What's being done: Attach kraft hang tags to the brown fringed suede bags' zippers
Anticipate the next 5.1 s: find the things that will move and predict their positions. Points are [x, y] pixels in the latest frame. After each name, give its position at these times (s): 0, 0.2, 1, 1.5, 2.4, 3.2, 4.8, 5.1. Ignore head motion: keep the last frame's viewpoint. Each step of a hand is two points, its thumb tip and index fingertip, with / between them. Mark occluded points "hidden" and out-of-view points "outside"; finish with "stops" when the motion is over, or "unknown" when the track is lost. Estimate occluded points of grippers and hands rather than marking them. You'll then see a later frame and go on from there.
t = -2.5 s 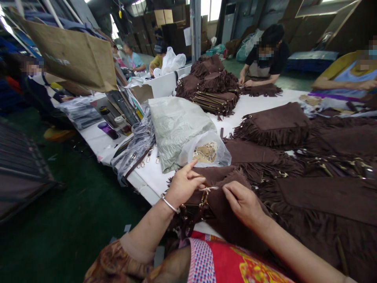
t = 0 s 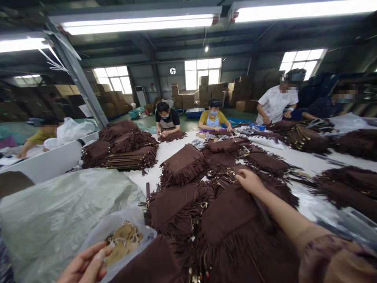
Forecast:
brown fringed suede bag: [230, 214] [230, 221] hidden outside outside outside [194, 282] outside
right hand: [238, 175]/[240, 171] [242, 197]/[245, 189] outside outside outside outside/[154, 277] outside outside

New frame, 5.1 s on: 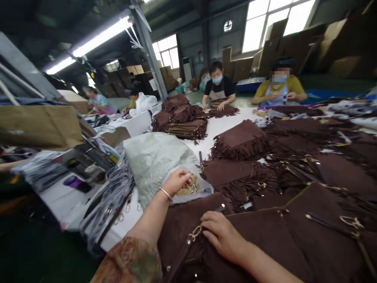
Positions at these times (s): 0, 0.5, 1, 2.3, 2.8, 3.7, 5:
brown fringed suede bag: [250, 245] [257, 276] [256, 276] [251, 263] stops
left hand: [190, 176]/[190, 179] [208, 238]/[214, 238] [206, 247]/[207, 251] [192, 245]/[193, 244] [193, 246]/[192, 241] [193, 246]/[191, 241] [201, 250]/[201, 238]
right hand: [207, 229]/[201, 227] [211, 233]/[206, 229] [209, 247]/[206, 250] [200, 230]/[198, 234] [203, 237]/[202, 237] [201, 243]/[202, 245] [199, 233]/[200, 240]

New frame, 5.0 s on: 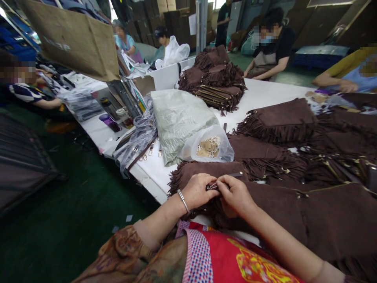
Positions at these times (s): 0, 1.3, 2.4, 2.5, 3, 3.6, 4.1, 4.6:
kraft hang tag with string: hidden [233, 213] hidden hidden hidden [213, 212] [214, 212] [218, 209]
left hand: [218, 193]/[219, 186] [209, 187]/[208, 186] [207, 184]/[210, 183] [209, 185]/[210, 186] [203, 170]/[203, 174] [198, 190]/[198, 193] [202, 191]/[203, 194] [211, 200]/[209, 203]
right hand: [219, 182]/[218, 187] [221, 187]/[218, 191] [215, 188]/[211, 187] [215, 188]/[211, 187] [223, 195]/[226, 199] [208, 202]/[207, 205] [209, 201]/[208, 205] [212, 199]/[212, 203]

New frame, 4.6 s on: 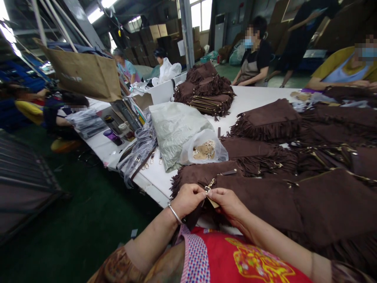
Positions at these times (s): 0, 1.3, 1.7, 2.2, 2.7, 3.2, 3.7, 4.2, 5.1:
brown fringed suede bag: [259, 206] [250, 204] [252, 205] [295, 154] [329, 113] stops
brown fringed suede bag: [333, 206] [333, 206] [333, 206] [333, 206] [313, 204] [322, 205] outside [338, 239] [269, 205]
kraft hang tag with string: [213, 202] [178, 168] [178, 156] hidden hidden hidden hidden hidden hidden
left hand: [206, 194]/[206, 197] [175, 161]/[177, 167] [175, 152]/[175, 151] unknown
right hand: [207, 193]/[208, 198] [240, 190]/[239, 173] [273, 190]/[270, 190] unknown

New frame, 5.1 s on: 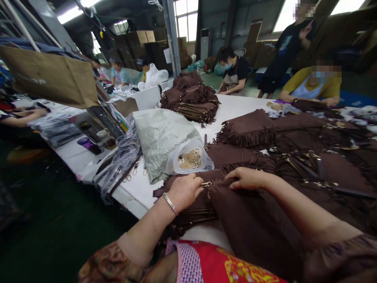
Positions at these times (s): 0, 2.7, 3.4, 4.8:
brown fringed suede bag: [253, 220] [235, 209] [242, 213] [245, 241]
left hand: [203, 191]/[202, 188] [190, 157]/[188, 158] [190, 157]/[190, 159] [208, 197]/[207, 199]
right hand: [235, 190]/[225, 184] [200, 206]/[200, 201] [201, 206]/[200, 200] [231, 187]/[231, 195]

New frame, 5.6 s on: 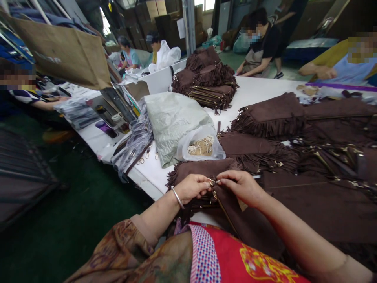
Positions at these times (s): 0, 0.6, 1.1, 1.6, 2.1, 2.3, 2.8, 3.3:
left hand: [213, 186]/[213, 188] [218, 182]/[216, 187] [218, 184]/[216, 187] [216, 183]/[216, 186] [213, 177]/[215, 185] [215, 183]/[217, 184] [216, 185]/[215, 188] [219, 187]/[213, 190]
right hand: [221, 181]/[216, 181] [221, 177]/[220, 180] [223, 179]/[219, 181] [224, 180]/[219, 181] [223, 183]/[220, 186] [221, 183]/[217, 186] [219, 183]/[217, 187] [220, 187]/[218, 191]

